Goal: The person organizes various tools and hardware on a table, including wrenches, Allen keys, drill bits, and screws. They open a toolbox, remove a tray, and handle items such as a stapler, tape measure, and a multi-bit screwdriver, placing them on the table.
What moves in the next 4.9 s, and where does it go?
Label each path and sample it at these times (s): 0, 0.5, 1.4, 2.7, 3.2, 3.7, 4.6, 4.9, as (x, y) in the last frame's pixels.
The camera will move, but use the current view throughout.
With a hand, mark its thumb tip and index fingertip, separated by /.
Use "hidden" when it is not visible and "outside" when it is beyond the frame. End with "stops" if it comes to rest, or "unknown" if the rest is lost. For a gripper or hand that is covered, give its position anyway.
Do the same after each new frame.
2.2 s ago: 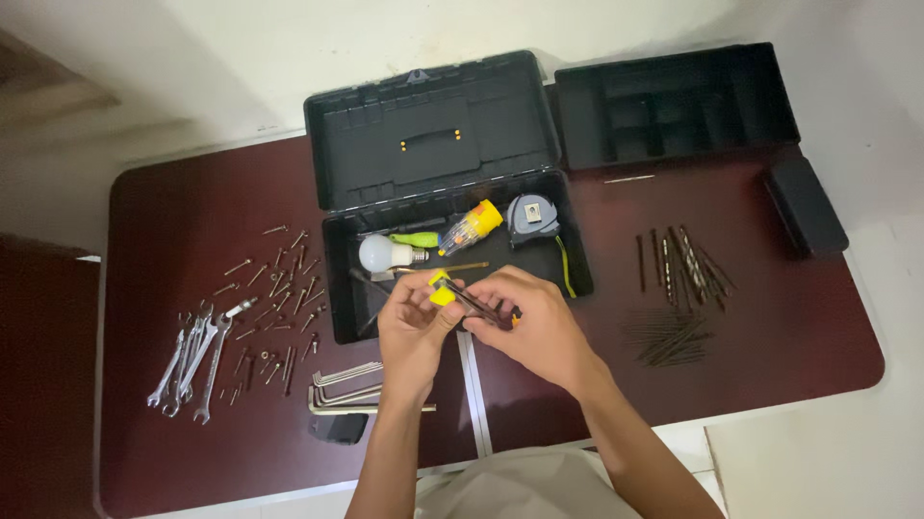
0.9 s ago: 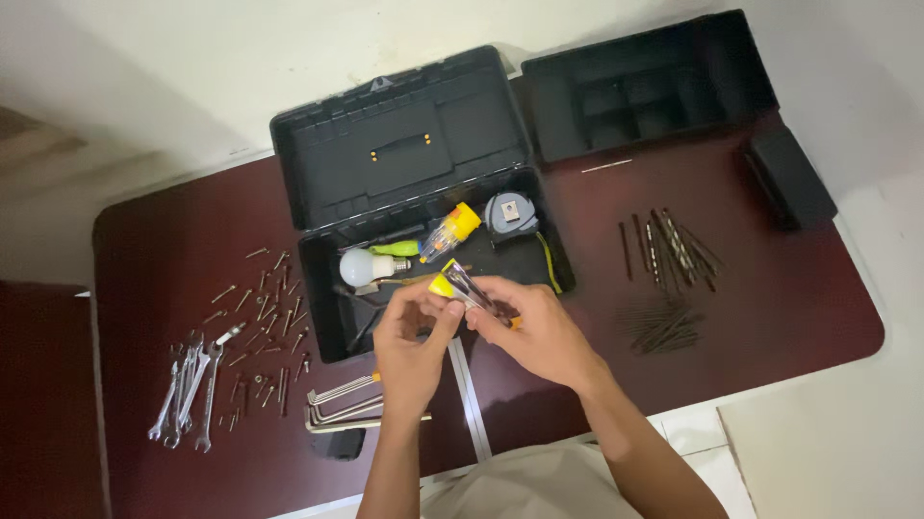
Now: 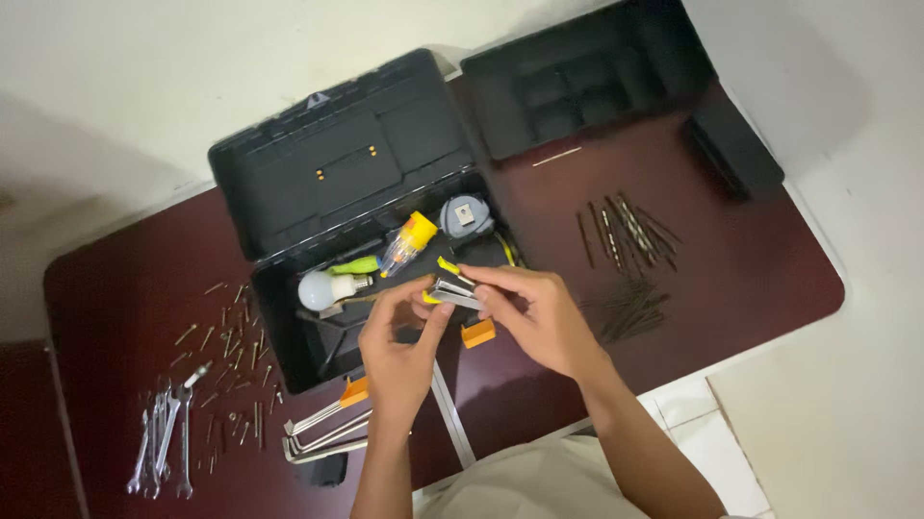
small metal stapler with yellow tips: (456, 288) (528, 288) (670, 231) (676, 171) stops
Y-shaped socket wrench: (344, 329) (344, 329) (344, 329) (344, 329) (344, 329) (344, 329) (357, 334) (362, 333)
left hand: (450, 307)/(430, 281) (560, 299)/(543, 257) (673, 308)/(668, 276) (563, 299)/(554, 273) (372, 322)/(372, 309) (302, 348)/(299, 337) (300, 361)/(296, 351) (303, 362)/(297, 352)
right hand: (478, 297)/(464, 265) (562, 311)/(560, 268) (704, 242)/(722, 228) (583, 251)/(589, 231) (450, 307)/(449, 292) (390, 328)/(389, 317) (381, 332)/(375, 322) (385, 332)/(381, 320)

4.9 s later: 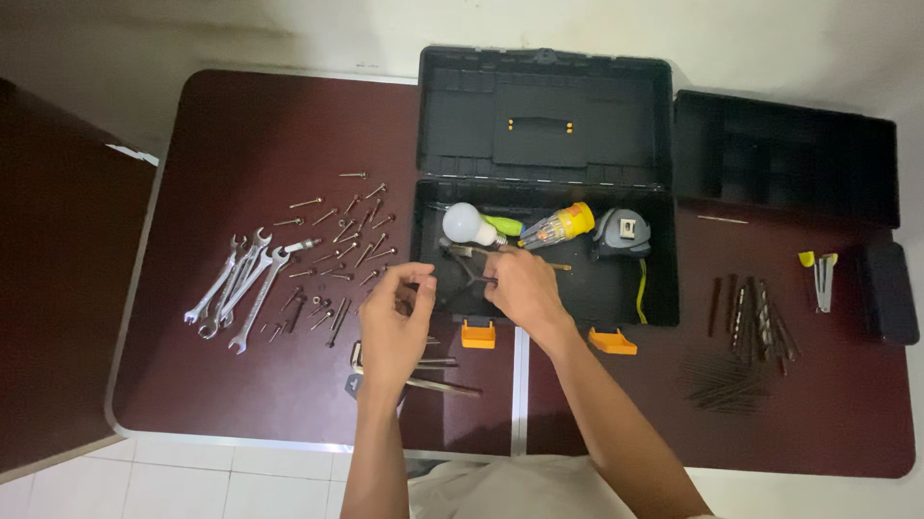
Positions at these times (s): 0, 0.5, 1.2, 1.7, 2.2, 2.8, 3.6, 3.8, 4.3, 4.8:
Y-shaped socket wrench: (474, 278) (491, 264) (425, 299) (393, 283) (373, 281) (324, 266) (244, 175) (240, 178) stops
left hand: (432, 281)/(428, 269) (478, 285)/(468, 266) (424, 305)/(428, 282) (399, 303)/(381, 282) (372, 301)/(388, 286) (322, 277)/(309, 262) (241, 183)/(233, 178) (237, 186)/(232, 181) (228, 188)/(223, 186) (232, 192)/(225, 190)
right hand: (491, 287)/(491, 274) (512, 276)/(512, 264) (495, 300)/(483, 272) (481, 300)/(472, 275) (459, 297)/(445, 275) (416, 286)/(400, 266) (410, 276)/(402, 258) (394, 266)/(387, 250) (286, 209)/(287, 200) (280, 219)/(284, 210)

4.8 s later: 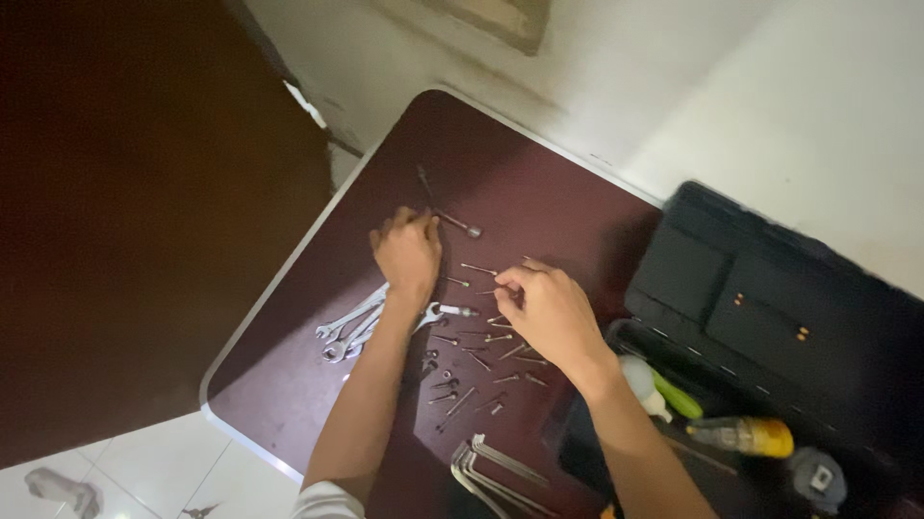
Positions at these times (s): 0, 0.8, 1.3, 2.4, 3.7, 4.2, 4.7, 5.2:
yellow-orange toothbrush: (693, 453) (693, 453) (693, 453) (697, 444) (583, 421) (482, 253) (499, 201) (507, 202)
left hand: (434, 220)/(427, 214) (714, 470)/(722, 452) (752, 511)/(760, 494) (709, 483)/(712, 467) (588, 448)/(586, 432) (479, 273)/(471, 263) (494, 212)/(485, 205) (509, 214)/(496, 201)
right hand: (498, 292)/(502, 282) outside/(841, 500) outside/(832, 518) (737, 471)/(739, 475) (639, 465)/(638, 449) (535, 358)/(537, 347) (547, 278)/(553, 276) (583, 306)/(590, 302)

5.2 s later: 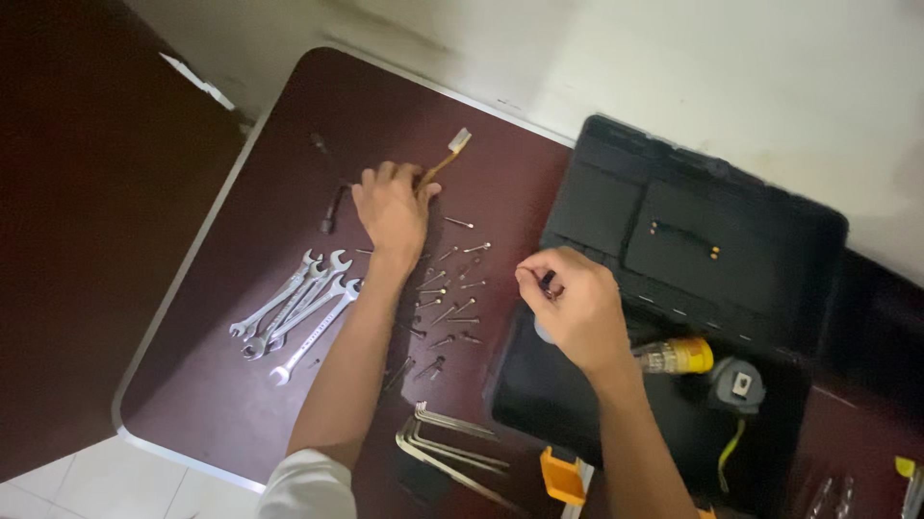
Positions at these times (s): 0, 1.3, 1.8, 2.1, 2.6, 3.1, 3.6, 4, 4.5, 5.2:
gray tape measure with yellow strap: (738, 385) (738, 385) (723, 366) (717, 364) (725, 383) (783, 439) (801, 481) (760, 464) (695, 467) (676, 460)
left hand: (437, 183)/(421, 172) (697, 442)/(706, 425) (699, 457)/(710, 431) (695, 460)/(707, 424) (693, 461)/(712, 416) (721, 486)/(728, 431) (741, 489)/(738, 428) (727, 496)/(725, 429) (683, 491)/(679, 420) (672, 483)/(647, 418)
right hand: (519, 274)/(526, 268) (750, 440)/(773, 413) (721, 403)/(750, 352) (699, 397)/(739, 349) (697, 410)/(740, 363) (783, 479)/(809, 408) outside/(849, 445) outside/(805, 428) (752, 507)/(771, 454) (738, 465)/(733, 437)

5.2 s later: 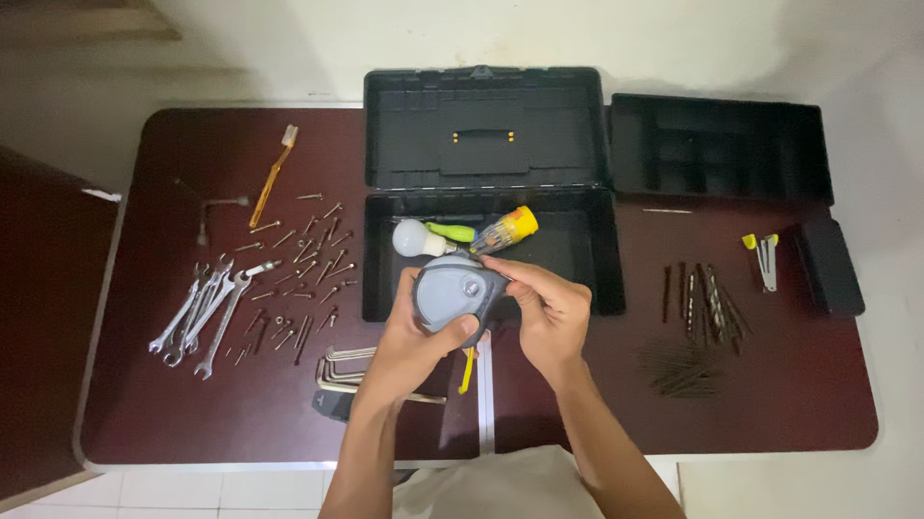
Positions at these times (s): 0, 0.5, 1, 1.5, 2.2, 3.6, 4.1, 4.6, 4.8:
gray tape measure with yellow strap: (456, 296) (367, 289) (242, 254) (207, 208) (209, 187) (260, 156) stops
yellow and clear multi-bit screwdriver set: (504, 232) (504, 232) (504, 232) (504, 232) (504, 232) (466, 226) (468, 233) (487, 251) (482, 262)
left hand: (472, 319)/(447, 282) (385, 316)/(353, 272) (265, 266)/(223, 242) (232, 220)/(188, 196) (231, 201)/(189, 175) (451, 279)/(443, 250) (442, 285)/(433, 255) (448, 289)/(440, 255) (463, 290)/(453, 252)
right hand: (504, 277)/(493, 259) (427, 282)/(413, 257) (362, 256)/(348, 241) (321, 240)/(314, 226) (268, 232)/(258, 212) (495, 251)/(482, 217) (494, 236)/(484, 220) (501, 270)/(506, 245) (507, 268)/(498, 264)

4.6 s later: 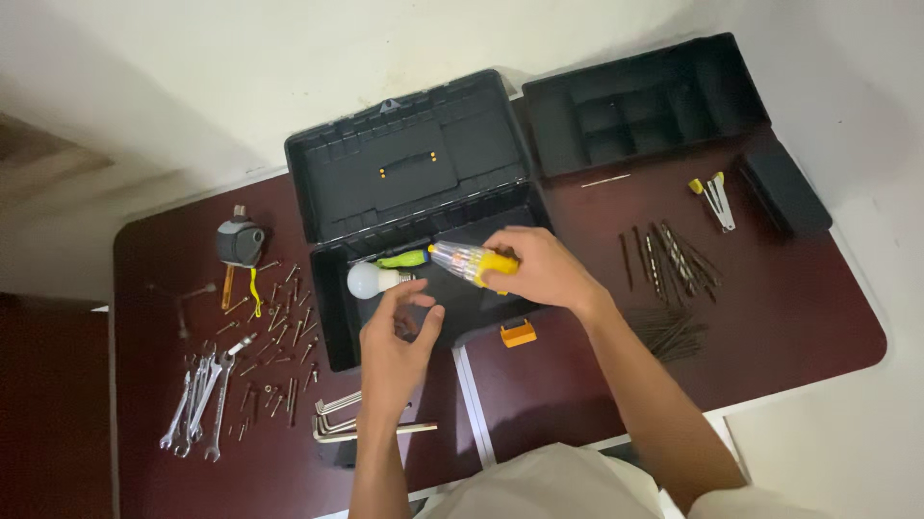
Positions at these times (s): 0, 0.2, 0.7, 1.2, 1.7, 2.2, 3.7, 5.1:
yellow and clear multi-bit screwdriver set: (474, 264) (470, 276) (459, 298) (447, 301) (441, 307) (446, 314) (444, 312) (442, 332)
left hand: (439, 311)/(423, 282) (454, 309)/(435, 275) (449, 313)/(439, 294) (445, 321)/(431, 273) (450, 345)/(398, 270) (431, 340)/(419, 294) (420, 334)/(411, 283) (445, 368)/(435, 311)
right hand: (486, 279)/(486, 254) (490, 277)/(482, 275) (486, 284)/(461, 299) (473, 290)/(452, 274) (468, 338)/(464, 277) (462, 344)/(452, 275) (464, 339)/(458, 276) (461, 365)/(448, 288)

